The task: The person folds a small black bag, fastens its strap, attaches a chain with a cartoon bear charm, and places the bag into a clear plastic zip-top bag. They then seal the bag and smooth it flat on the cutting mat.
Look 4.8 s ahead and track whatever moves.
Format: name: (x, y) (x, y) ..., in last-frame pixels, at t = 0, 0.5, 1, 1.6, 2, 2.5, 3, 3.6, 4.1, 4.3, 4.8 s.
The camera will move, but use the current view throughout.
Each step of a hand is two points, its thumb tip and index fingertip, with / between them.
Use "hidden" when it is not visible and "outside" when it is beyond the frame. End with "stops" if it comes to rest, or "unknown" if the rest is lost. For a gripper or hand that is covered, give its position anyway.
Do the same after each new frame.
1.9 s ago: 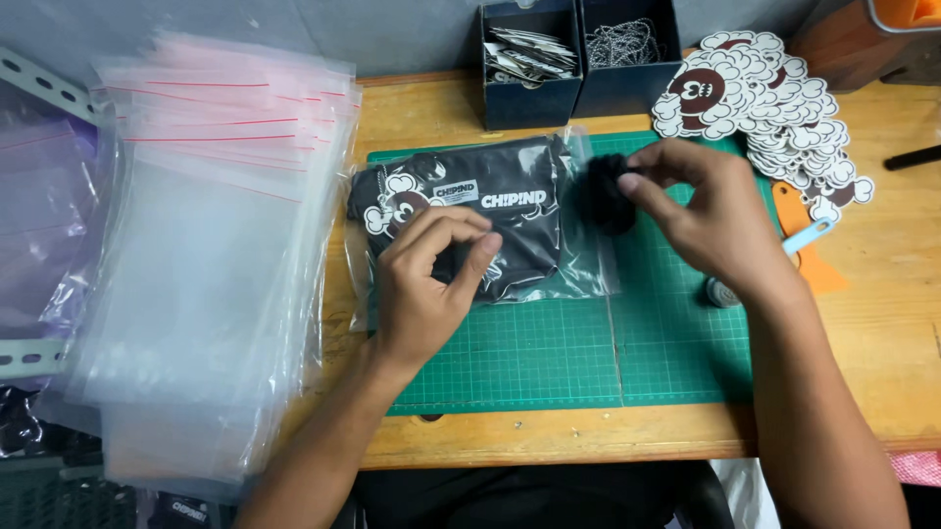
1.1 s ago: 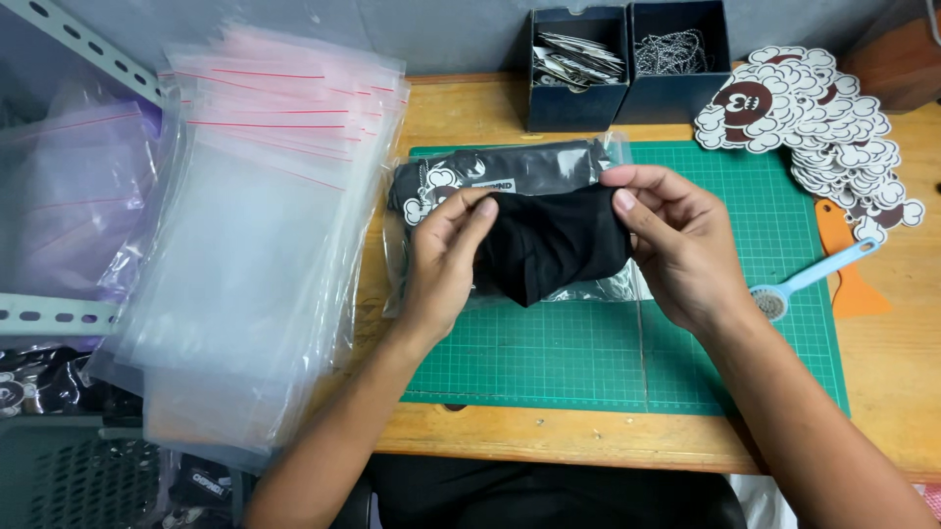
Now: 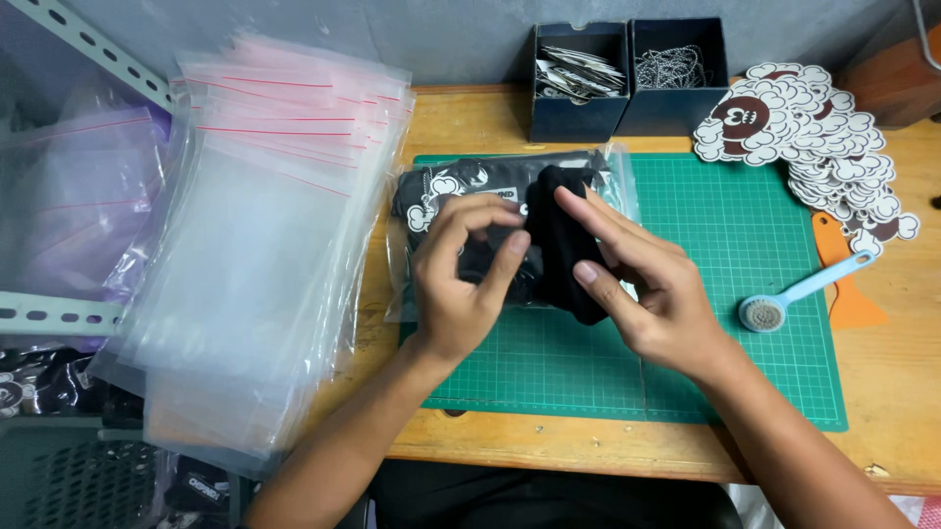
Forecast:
black cloth: (566, 242) (550, 217) (417, 221) (377, 167) (448, 200) (509, 199) (591, 264) (582, 243) (509, 245) (476, 259) (402, 187)
clear zip bag with black pouch inside: (512, 220) (512, 232) (517, 235) (512, 239) (521, 241) (498, 236) (512, 243) (506, 240) (495, 238) (503, 242) (512, 255)
left hand: (526, 231)/(518, 217) (615, 305)/(602, 235) (498, 300)/(431, 229) (365, 210)/(394, 220) (487, 236)/(485, 177) (476, 233)/(436, 168) (548, 270)/(532, 202) (544, 264)/(530, 202) (577, 348)/(578, 272) (561, 371)/(547, 277) (398, 208)/(391, 159)
right hand: (594, 253)/(585, 185) (652, 185)/(641, 144) (557, 236)/(583, 181) (553, 241)/(581, 183) (578, 220)/(601, 162) (493, 244)/(505, 177) (550, 355)/(578, 281) (547, 311)/(572, 249) (586, 222)/(579, 163) (558, 252)/(561, 192) (543, 278)/(552, 213)

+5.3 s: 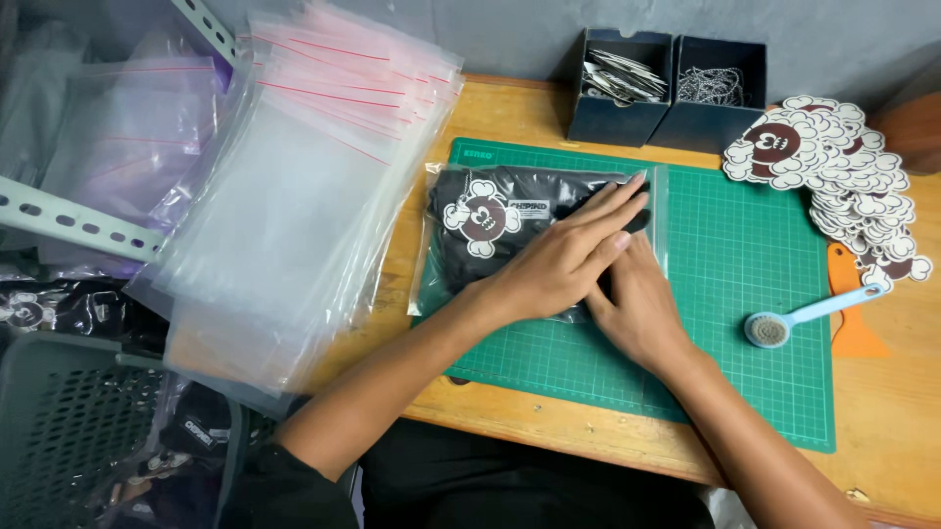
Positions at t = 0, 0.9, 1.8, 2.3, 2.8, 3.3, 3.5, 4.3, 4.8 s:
black cloth: (625, 210) (696, 211) (762, 186) (475, 246) (493, 204) (486, 205) (492, 146) (606, 209) (647, 199)
clear zip bag with black pouch inside: (537, 235) (547, 241) (598, 234) (599, 242) (597, 232) (594, 236) (593, 237) (584, 246) (591, 240)
left hand: (622, 238)/(651, 193) (628, 325)/(641, 238) (469, 196)/(507, 208) (456, 252)/(457, 267) (471, 253)/(448, 273) (472, 265)/(460, 276) (471, 273)/(455, 284) (532, 230)/(531, 169) (553, 253)/(553, 189)
right hand: (583, 278)/(600, 226) (724, 191)/(707, 170) (776, 180)/(741, 194) (455, 280)/(474, 217) (498, 152)/(499, 130) (486, 209)/(491, 205) (498, 141)/(499, 140) (654, 187)/(657, 151) (594, 245)/(612, 196)

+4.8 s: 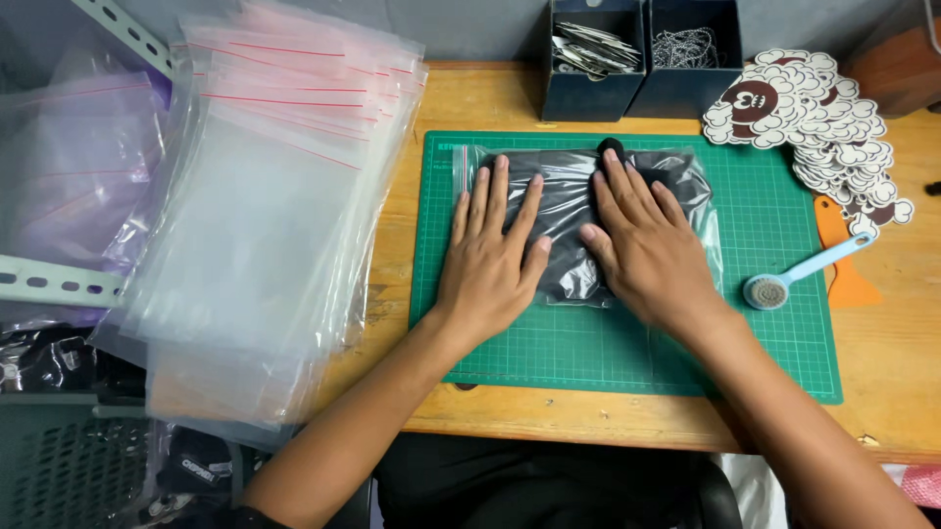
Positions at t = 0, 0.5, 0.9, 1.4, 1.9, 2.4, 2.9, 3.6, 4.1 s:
black cloth: (632, 176) (629, 237) (604, 264) (681, 189) (686, 234) (595, 174) (515, 179) (727, 291) (791, 175)
left hand: (543, 243)/(535, 176) (568, 265)/(539, 180) (582, 289)/(541, 180) (578, 287)/(550, 186) (573, 283)/(550, 187) (575, 289)/(549, 189) (577, 291)/(547, 204) (575, 284)/(549, 187) (570, 269)/(552, 215)
right hand: (585, 230)/(596, 176) (647, 291)/(611, 255) (616, 243)/(594, 219) (724, 176)/(711, 137) (705, 212)/(696, 207) (593, 167)/(587, 152) (520, 182)/(508, 160) (729, 293)/(714, 283) (666, 209)/(710, 204)

